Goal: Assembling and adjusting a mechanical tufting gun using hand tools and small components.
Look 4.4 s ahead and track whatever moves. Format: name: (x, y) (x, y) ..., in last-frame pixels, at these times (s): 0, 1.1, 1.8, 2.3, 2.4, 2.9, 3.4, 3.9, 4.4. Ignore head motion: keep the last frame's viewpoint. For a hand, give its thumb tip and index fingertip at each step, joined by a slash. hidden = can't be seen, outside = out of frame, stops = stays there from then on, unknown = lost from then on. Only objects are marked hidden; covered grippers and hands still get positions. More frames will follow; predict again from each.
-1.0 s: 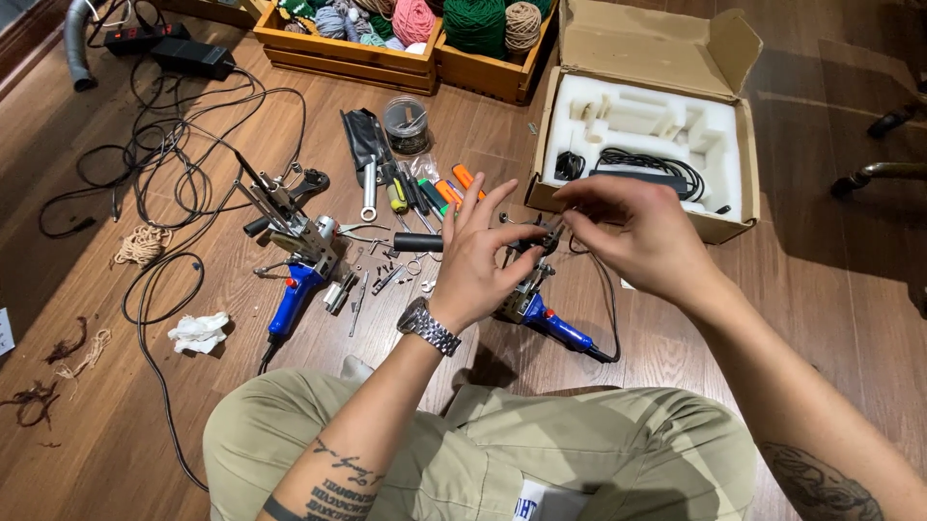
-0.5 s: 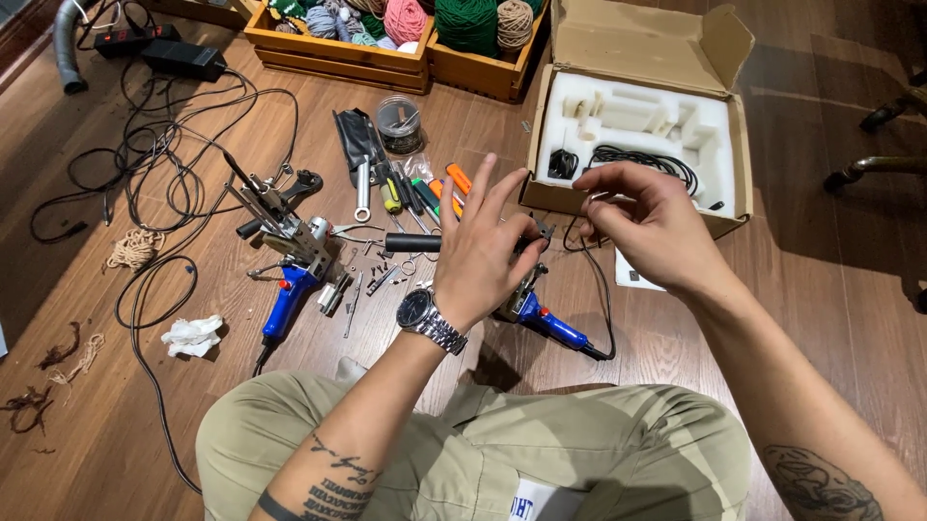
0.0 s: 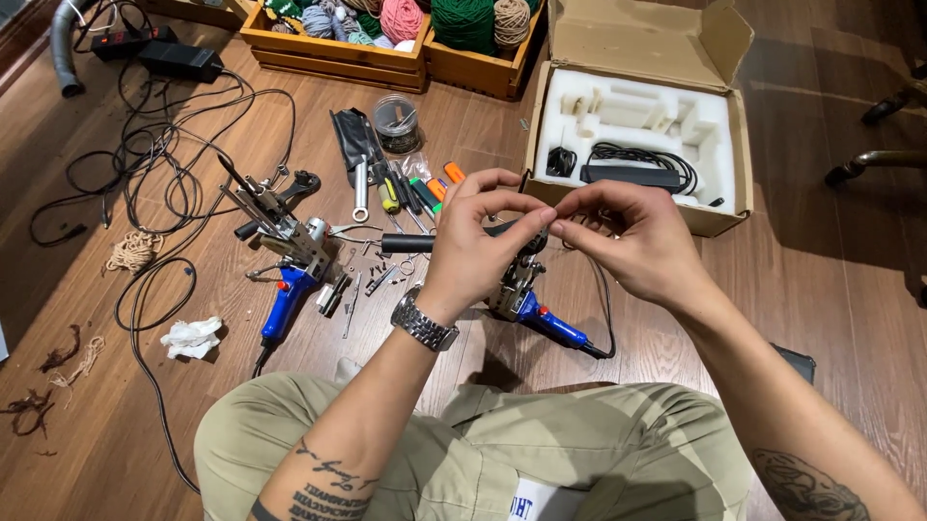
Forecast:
small dark metal tufting gun component: hidden (545, 214) (566, 264) (521, 282) (499, 287) (415, 292) (449, 290) (492, 289) (506, 286)
left hand: (549, 214)/(541, 209) (547, 229)/(535, 187) (562, 275)/(555, 264) (528, 298)/(513, 278) (504, 304)/(488, 281) (422, 312)/(408, 273) (452, 313)/(436, 263) (487, 303)/(477, 253) (505, 303)/(490, 255)
right hand: (555, 228)/(553, 209) (578, 227)/(567, 220) (578, 284)/(572, 257) (540, 305)/(544, 291) (514, 311)/(516, 295) (426, 310)/(430, 298) (458, 302)/(463, 289) (503, 293)/(506, 284) (512, 292)/(520, 284)

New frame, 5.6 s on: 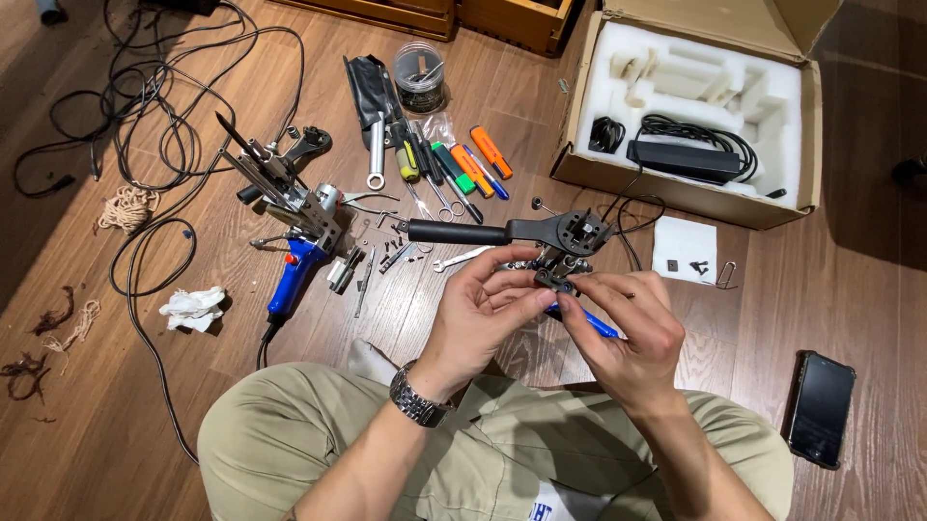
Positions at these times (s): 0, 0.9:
left hand: (548, 298)/(534, 244) (537, 280)/(539, 254)

